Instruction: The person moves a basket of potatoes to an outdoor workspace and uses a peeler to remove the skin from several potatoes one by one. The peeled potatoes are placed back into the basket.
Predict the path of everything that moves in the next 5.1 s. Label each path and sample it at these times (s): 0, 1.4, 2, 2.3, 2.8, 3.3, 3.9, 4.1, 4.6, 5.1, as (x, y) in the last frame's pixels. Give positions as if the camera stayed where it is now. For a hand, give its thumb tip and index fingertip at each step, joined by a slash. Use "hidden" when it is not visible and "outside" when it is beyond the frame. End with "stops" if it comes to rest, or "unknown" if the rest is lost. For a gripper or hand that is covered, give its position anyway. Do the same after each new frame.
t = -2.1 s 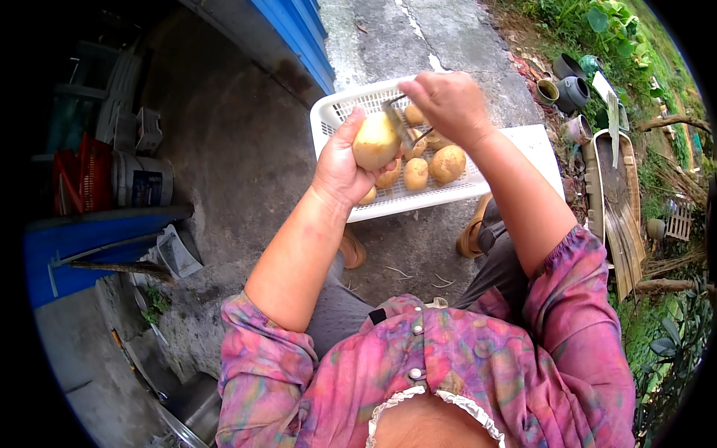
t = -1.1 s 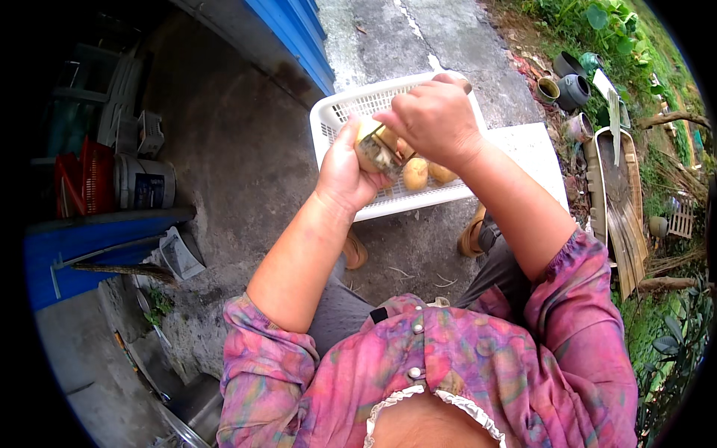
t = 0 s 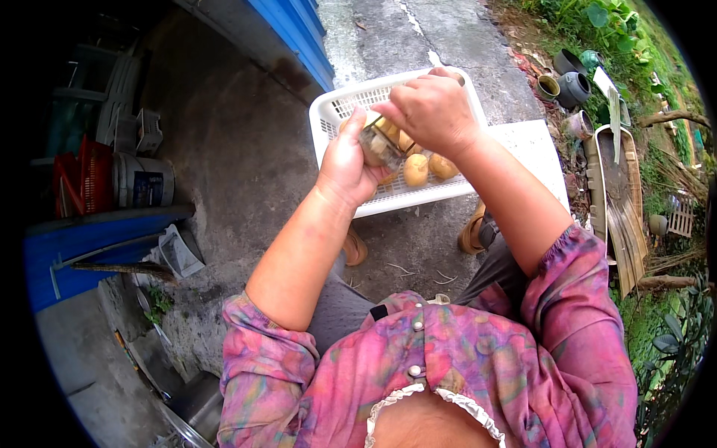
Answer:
metal vegetable peeler: (387, 139) (416, 110) (423, 108) (385, 140) (388, 134) (409, 117) (390, 137) (418, 107) (413, 106) (419, 92)
right hand: (385, 98)/(413, 102) (408, 80)/(427, 92) (417, 81)/(438, 91) (381, 103)/(408, 106) (385, 98)/(413, 102) (400, 84)/(421, 95) (389, 103)/(416, 107) (408, 79)/(433, 91) (407, 76)/(429, 89) (418, 75)/(429, 102)

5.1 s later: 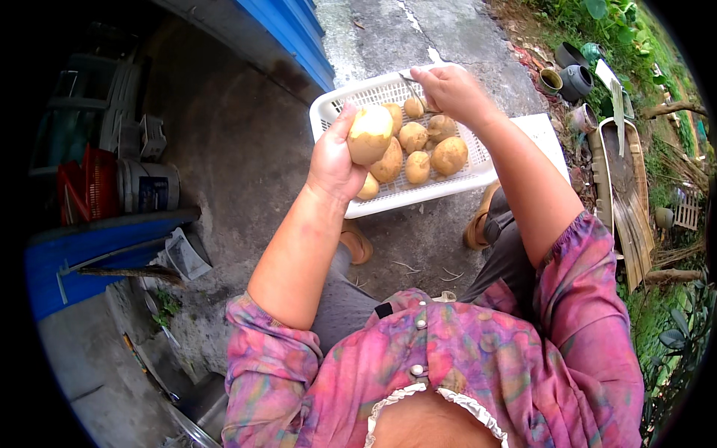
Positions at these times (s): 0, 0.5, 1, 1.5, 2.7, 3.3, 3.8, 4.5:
metal vegetable peeler: (416, 90) (402, 99) (392, 135) (417, 99) (397, 125) (383, 146) (396, 124) (412, 109)
large pale yellow potato: (370, 134) (376, 131) (379, 146) (368, 141) stops
left hand: (345, 102)/(375, 103) (352, 112)/(386, 107) (361, 118)/(393, 117) (349, 110)/(384, 114) (352, 109)/(383, 108) (355, 113)/(380, 110) (349, 109)/(377, 108) (349, 110)/(378, 111)
right hand: (414, 73)/(426, 99) (391, 81)/(392, 109) (383, 101)/(405, 111) (416, 70)/(428, 82) (388, 82)/(408, 91) (377, 108)/(403, 109) (388, 85)/(408, 94) (401, 80)/(421, 87)

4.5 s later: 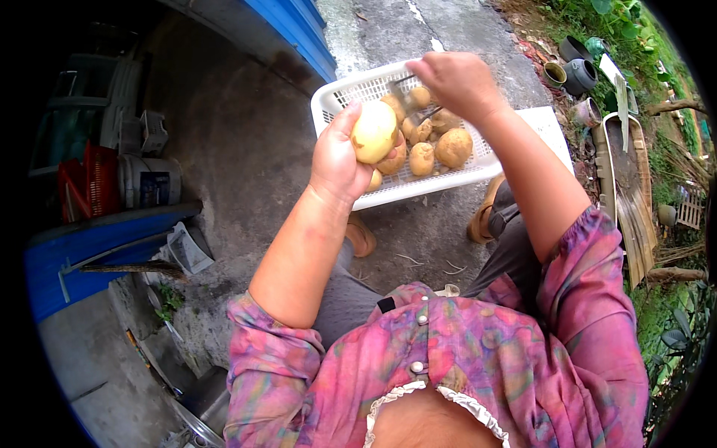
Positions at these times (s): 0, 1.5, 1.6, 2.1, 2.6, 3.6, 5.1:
metal vegetable peeler: (416, 99) (404, 112) (383, 134) (390, 117) (404, 111) (388, 136) (400, 114)
right hand: (405, 69)/(425, 76) (392, 80)/(415, 86) (379, 96)/(405, 97) (388, 73)/(409, 83) (400, 68)/(419, 77) (382, 94)/(406, 94) (392, 76)/(415, 82)

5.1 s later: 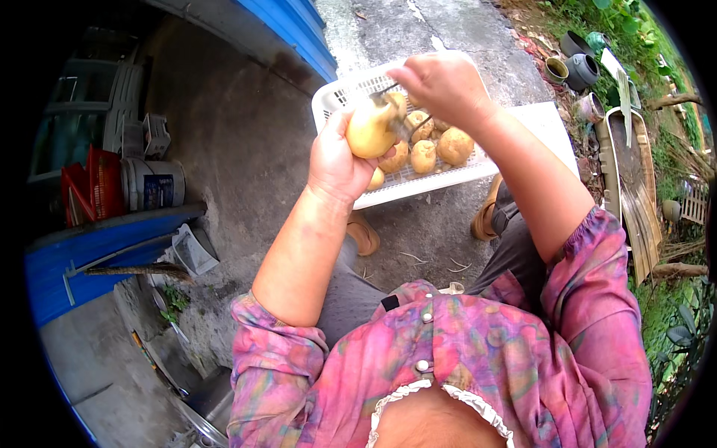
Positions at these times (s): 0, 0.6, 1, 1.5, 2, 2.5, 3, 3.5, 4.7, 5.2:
metal vegetable peeler: (401, 112) (392, 116) (398, 109) (419, 80) (417, 83) (426, 91) (417, 88) (411, 87) (383, 135) (434, 81)
large pale yellow potato: (373, 128) (374, 131) (369, 129) (369, 128) (369, 127) (380, 134) (374, 130) (372, 128) (372, 136) (349, 130)
left hand: (351, 105)/(378, 96) (349, 102)/(380, 100) (342, 99)/(380, 98) (348, 100)/(382, 100) (333, 96)/(372, 90) (356, 102)/(385, 105) (345, 98)/(375, 97) (343, 97)/(372, 95) (352, 102)/(382, 97) (355, 109)/(358, 115)
right hand: (392, 74)/(416, 80) (385, 73)/(409, 81) (389, 74)/(412, 80) (416, 54)/(431, 66) (411, 56)/(428, 66) (412, 58)/(434, 69) (411, 60)/(428, 71) (406, 62)/(424, 71) (376, 94)/(403, 95) (433, 55)/(449, 65)

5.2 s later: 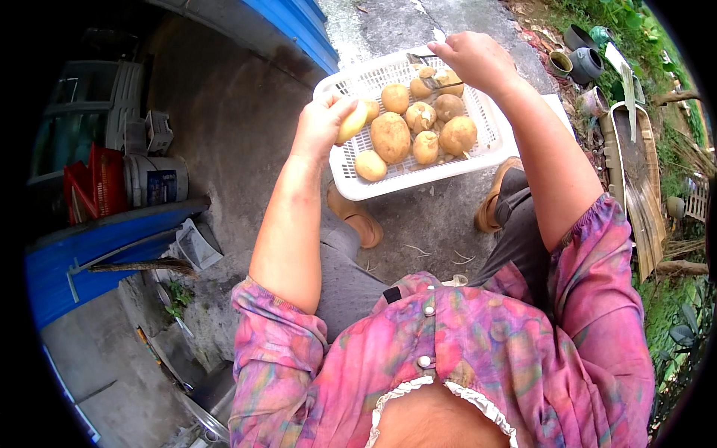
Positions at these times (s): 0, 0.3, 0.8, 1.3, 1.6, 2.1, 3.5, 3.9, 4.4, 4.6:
metal vegetable peeler: (435, 72) (428, 77) (429, 77) (442, 79) (445, 72) (414, 101) (410, 98) (384, 127) (399, 102) (419, 83)
large pale yellow potato: (350, 121) (352, 137) (356, 137) (360, 137) (360, 137) hidden hidden hidden hidden hidden
oval golden potato: (426, 148) (426, 148) (426, 148) (428, 145) (429, 143) (378, 118) (367, 120) (369, 115) (359, 116) (360, 114)
left hand: (355, 101)/(359, 106) (368, 135)/(355, 126) (389, 135)/(381, 117) (440, 155)/(424, 136) (429, 140)/(419, 128) (355, 90)/(385, 90) (354, 103)/(384, 89) (353, 89)/(380, 82) (343, 91)/(369, 83) (346, 98)/(372, 86)
right hand: (433, 45)/(450, 55) (429, 52)/(446, 59) (433, 52)/(450, 58) (445, 53)/(461, 60) (445, 49)/(462, 58) (402, 62)/(425, 72) (403, 57)/(416, 69) (378, 85)/(402, 88) (383, 62)/(406, 72) (412, 48)/(430, 59)

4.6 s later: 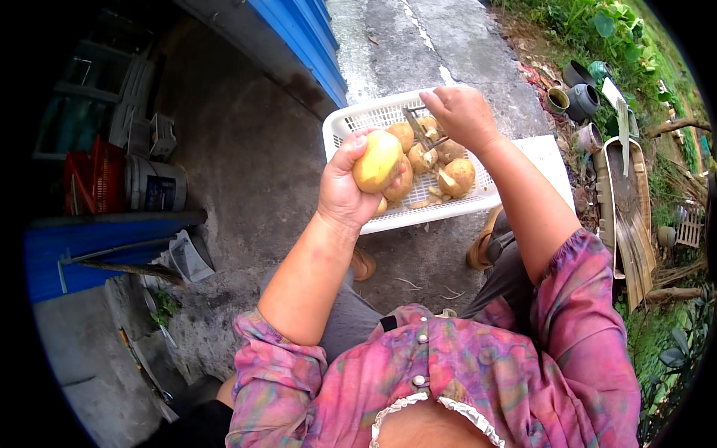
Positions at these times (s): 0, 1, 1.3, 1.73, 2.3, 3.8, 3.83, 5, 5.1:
metal vegetable peeler: (426, 128) (425, 127) (390, 172) (414, 138) (416, 133) (392, 169) (390, 168) (404, 151) (415, 135)
left hand: (360, 140)/(383, 129) (366, 134)/(397, 136) (362, 134)/(388, 130) (359, 134)/(388, 135) (358, 133)/(389, 134) (368, 132)/(395, 127) (368, 132)/(395, 127) (363, 129)/(385, 122) (364, 132)/(382, 121)
right hand: (423, 93)/(437, 105) (424, 92)/(442, 102) (385, 130)/(406, 132) (413, 102)/(432, 113) (416, 96)/(436, 107) (390, 124)/(416, 129) (390, 125)/(415, 129) (399, 106)/(420, 114) (410, 99)/(426, 110)

